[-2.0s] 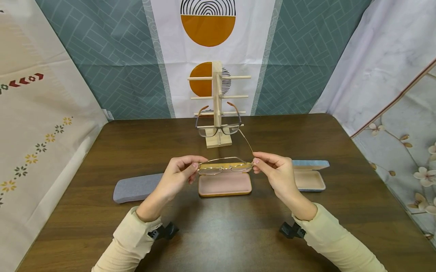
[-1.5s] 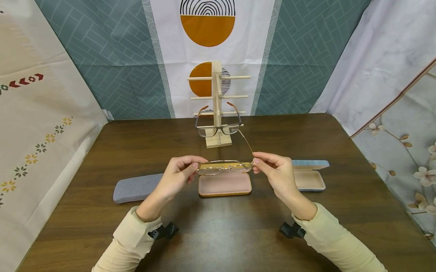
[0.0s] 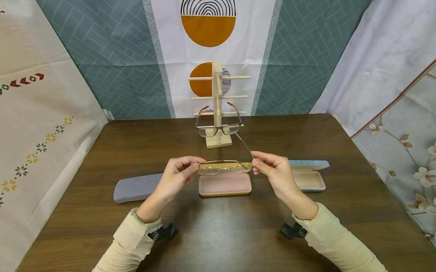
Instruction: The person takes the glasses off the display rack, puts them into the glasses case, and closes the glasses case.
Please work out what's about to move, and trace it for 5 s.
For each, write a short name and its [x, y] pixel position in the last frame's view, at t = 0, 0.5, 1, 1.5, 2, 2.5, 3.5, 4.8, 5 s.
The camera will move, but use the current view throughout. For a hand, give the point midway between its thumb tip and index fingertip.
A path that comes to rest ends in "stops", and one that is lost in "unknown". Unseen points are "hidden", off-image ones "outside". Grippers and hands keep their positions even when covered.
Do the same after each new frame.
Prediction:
right hand: [251, 158] [249, 157] [248, 158] [247, 157] [247, 158] [246, 159] [247, 161] [246, 167] [246, 168]

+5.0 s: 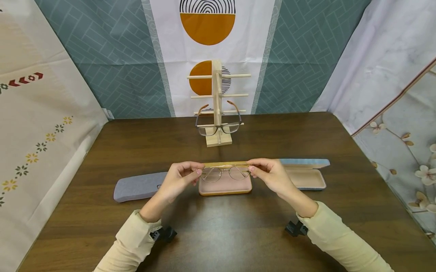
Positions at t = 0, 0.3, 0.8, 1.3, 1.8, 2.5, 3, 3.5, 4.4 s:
gold wire-rimmed glasses: [225, 171] [225, 172] [224, 174] [224, 176] [225, 178] stops
left hand: [200, 170] [200, 172] [200, 174] [202, 176] [202, 179] stops
right hand: [246, 167] [245, 169] [244, 172] [243, 174] [243, 175] [242, 178] stops

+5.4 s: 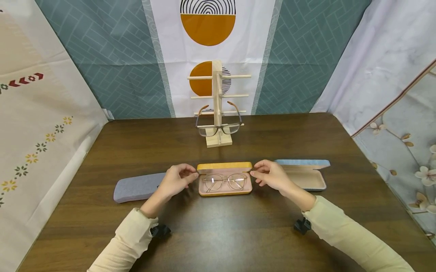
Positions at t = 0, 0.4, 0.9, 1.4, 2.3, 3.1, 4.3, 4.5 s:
left hand: [195, 174] [198, 166] [202, 167] [202, 169] [201, 174] [201, 177] [201, 184] [200, 182]
right hand: [251, 171] [248, 165] [243, 165] [244, 167] [245, 172] [245, 175] [246, 183] [247, 181]

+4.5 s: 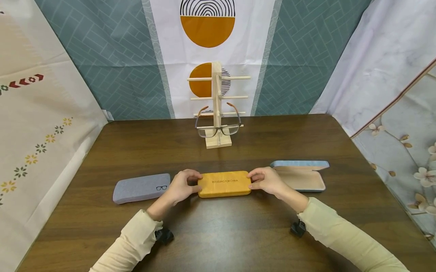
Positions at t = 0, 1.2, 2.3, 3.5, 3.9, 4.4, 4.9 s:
left hand: [200, 183] [195, 160] [192, 136] [195, 126] stops
right hand: [246, 182] [246, 155] [241, 134] [238, 121] stops

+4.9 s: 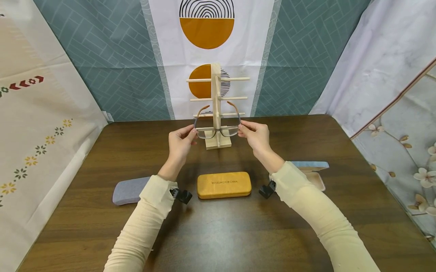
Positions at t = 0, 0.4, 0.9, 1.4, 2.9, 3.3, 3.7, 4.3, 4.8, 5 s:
gray glasses with orange temple tips: [217, 131] [218, 134] [218, 137] [218, 140] [218, 149] [220, 153] [220, 157] [220, 160] stops
left hand: [194, 127] [194, 129] [194, 132] [193, 135] [191, 145] [192, 149] [191, 152] [191, 156] stops
right hand: [237, 123] [238, 125] [239, 127] [240, 131] [242, 141] [244, 145] [244, 148] [245, 152] stops

